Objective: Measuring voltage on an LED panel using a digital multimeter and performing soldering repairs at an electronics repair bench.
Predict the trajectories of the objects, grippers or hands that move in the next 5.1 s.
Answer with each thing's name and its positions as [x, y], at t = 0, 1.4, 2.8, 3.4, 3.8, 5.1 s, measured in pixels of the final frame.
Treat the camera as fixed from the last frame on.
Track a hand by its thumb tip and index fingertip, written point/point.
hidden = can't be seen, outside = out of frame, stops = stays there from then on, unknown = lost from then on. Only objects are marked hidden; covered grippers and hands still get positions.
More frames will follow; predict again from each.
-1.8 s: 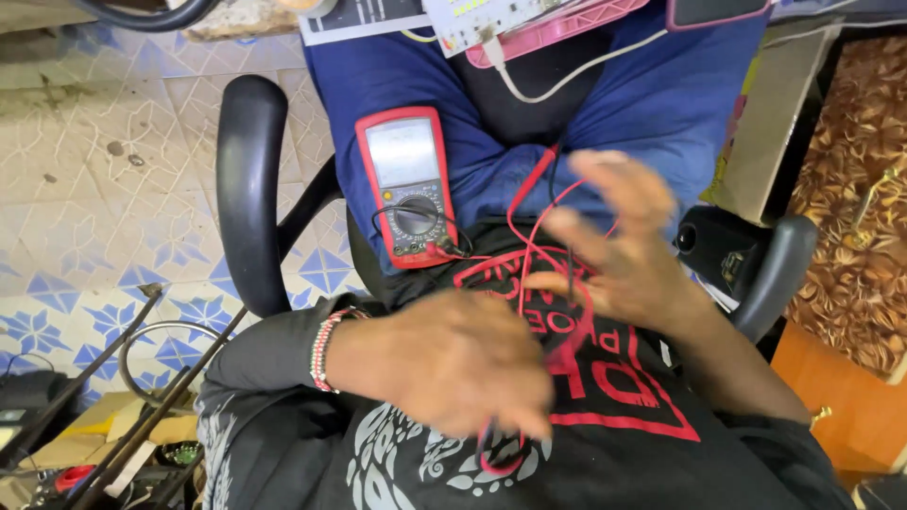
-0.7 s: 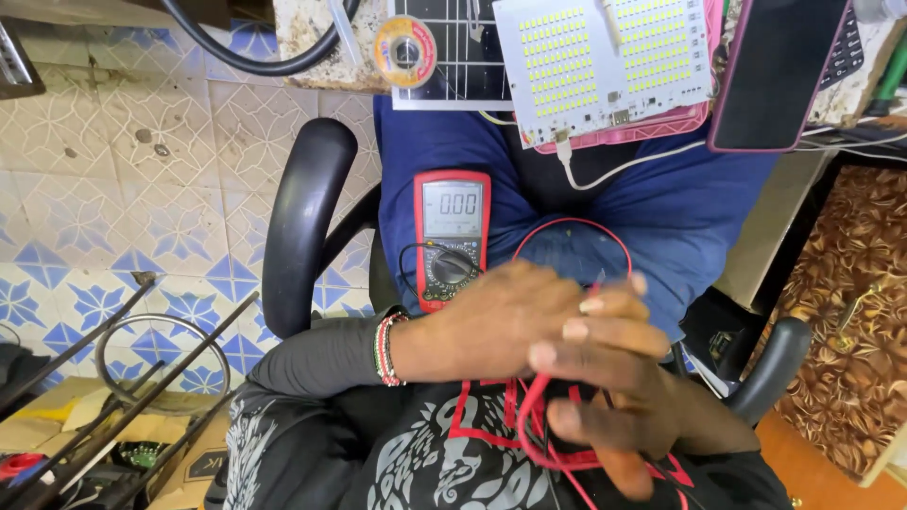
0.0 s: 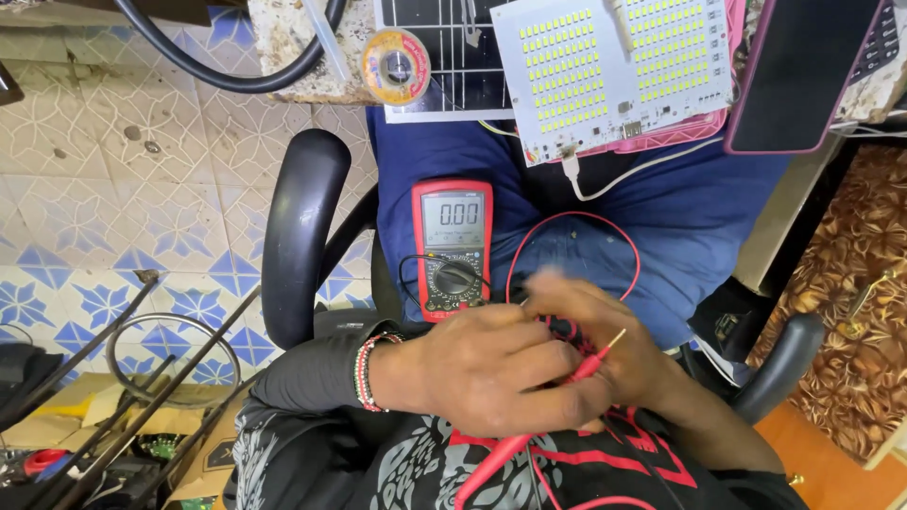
red multimeter probe: [550, 407] [471, 171] stops
black multimeter probe: [561, 329] [712, 153] [699, 79] [693, 84] [684, 91] [683, 106]
left hand: [596, 423]/[612, 383] [530, 153]/[539, 139] [532, 150]/[539, 132] [532, 151]/[539, 133] stops
right hand: [547, 381]/[536, 311] [696, 151]/[692, 133] [672, 70]/[657, 92] [672, 69]/[654, 92] [676, 63]/[654, 103] [688, 81]/[666, 111]

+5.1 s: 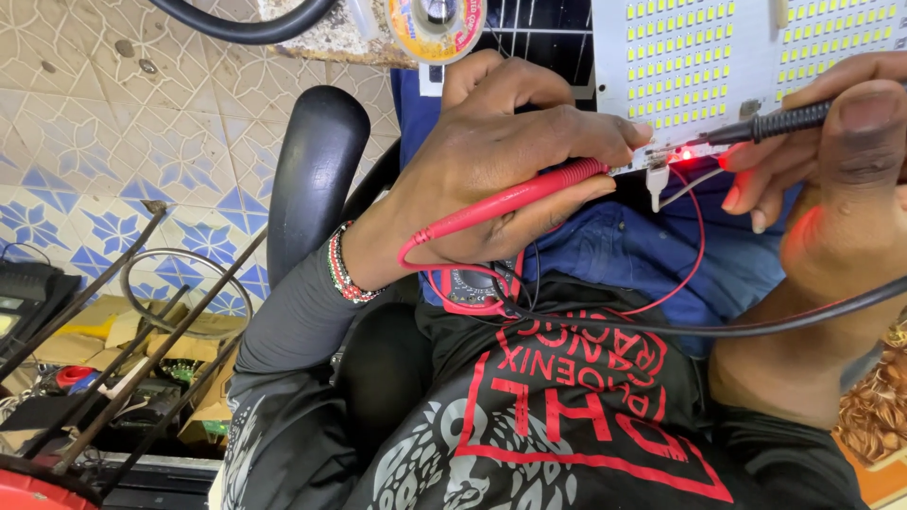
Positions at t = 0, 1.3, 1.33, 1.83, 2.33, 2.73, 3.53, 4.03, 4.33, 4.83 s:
black multimeter probe: [836, 113] [797, 123] [792, 125] [774, 120] [796, 124] [792, 129] [792, 129] [791, 125] [791, 126] [829, 232]
left hand: [606, 180]/[632, 151] [608, 188]/[617, 166] [607, 188]/[620, 163] [594, 200]/[604, 182] [608, 193]/[617, 178] [606, 189]/[618, 175] [609, 196]/[615, 178] [607, 194]/[611, 180] [607, 195]/[615, 178] [617, 198]/[624, 169]
right hand: [866, 86]/[799, 109] [848, 111]/[794, 119] [846, 151]/[778, 132] [809, 197]/[758, 149] [843, 120]/[784, 118] [840, 119]/[777, 116] [838, 119]/[779, 123] [822, 124]/[743, 154] [839, 117]/[784, 119] [860, 245]/[823, 203]

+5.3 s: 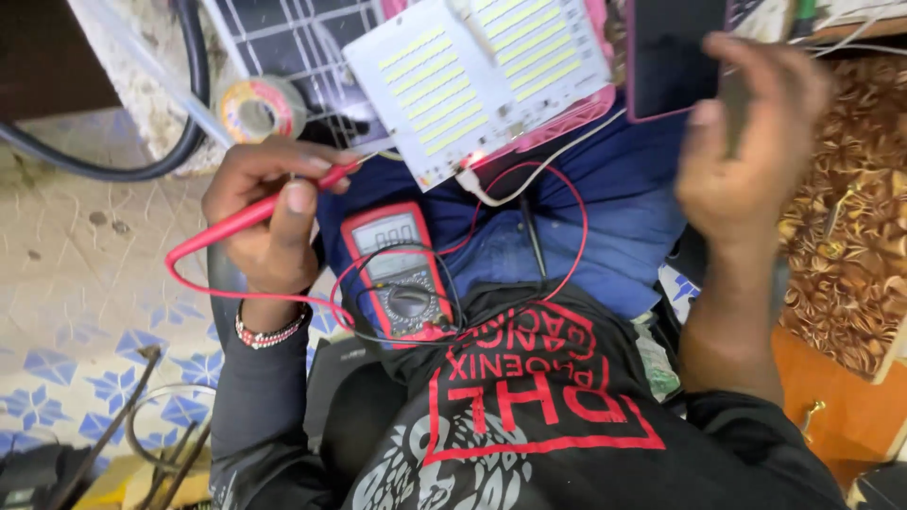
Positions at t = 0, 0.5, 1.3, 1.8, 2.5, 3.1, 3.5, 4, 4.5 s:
red multimeter probe: [266, 210] [272, 209] [284, 213] [269, 234] [280, 233] [283, 231] [282, 235] [288, 237] [292, 237]
left hand: [305, 183]/[314, 169] [308, 179]/[318, 168] [329, 176]/[334, 167] [320, 188]/[344, 180] [338, 188]/[356, 177] [343, 172]/[360, 165] [338, 182]/[357, 173] [348, 183]/[363, 176] [352, 185]/[368, 176]
right hand: [708, 104]/[716, 55] [743, 97]/[777, 37] [695, 142]/[733, 80] [608, 139]/[701, 43] [622, 142]/[723, 41] [661, 145]/[752, 69] [628, 93]/outside [652, 89]/outside [703, 105]/[758, 35]

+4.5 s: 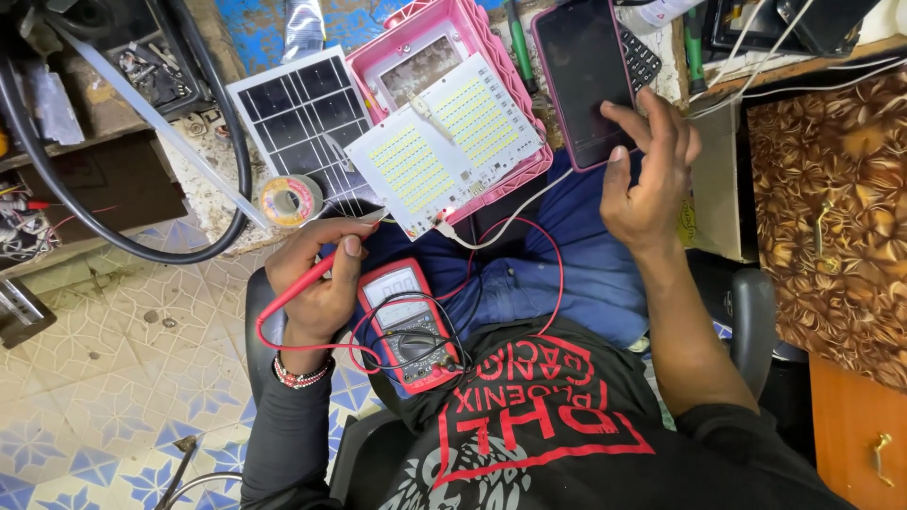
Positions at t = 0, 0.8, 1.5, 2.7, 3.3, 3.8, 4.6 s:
smartphone in pink case: [587, 82] [587, 82] [584, 81] [630, 118] [628, 115] [591, 98] [579, 87]
right hand: [618, 147]/[641, 94] [575, 143]/[663, 72] [556, 153]/[642, 69] [564, 161]/[667, 125] [563, 161]/[665, 121] [562, 166]/[641, 96] [607, 132]/[641, 81]

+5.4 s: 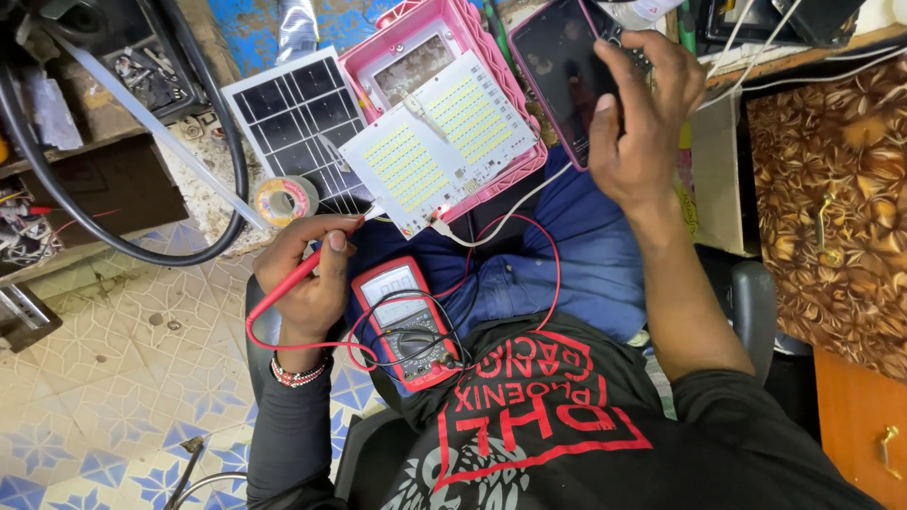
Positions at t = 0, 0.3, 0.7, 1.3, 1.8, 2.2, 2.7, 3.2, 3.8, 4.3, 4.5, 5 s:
right hand: [604, 96]/[600, 48] [632, 141]/[611, 110] [628, 155]/[601, 138] [644, 151]/[622, 111] [647, 147]/[622, 112] [607, 150]/[586, 87] [629, 153]/[617, 109] [582, 70]/outside [624, 99]/[615, 40] [609, 137]/[605, 80] [636, 150]/[623, 99] [606, 107]/[599, 36]

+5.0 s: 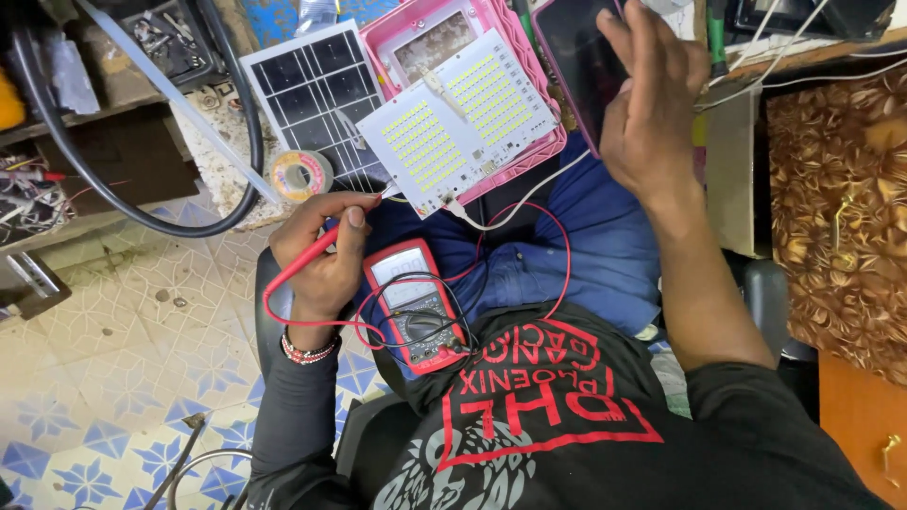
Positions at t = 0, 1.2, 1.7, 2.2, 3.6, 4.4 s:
right hand: [633, 89]/[631, 13] [657, 135]/[647, 79] [675, 134]/[665, 74] [674, 150]/[656, 96] [642, 147]/[623, 94] [669, 134]/[657, 79]

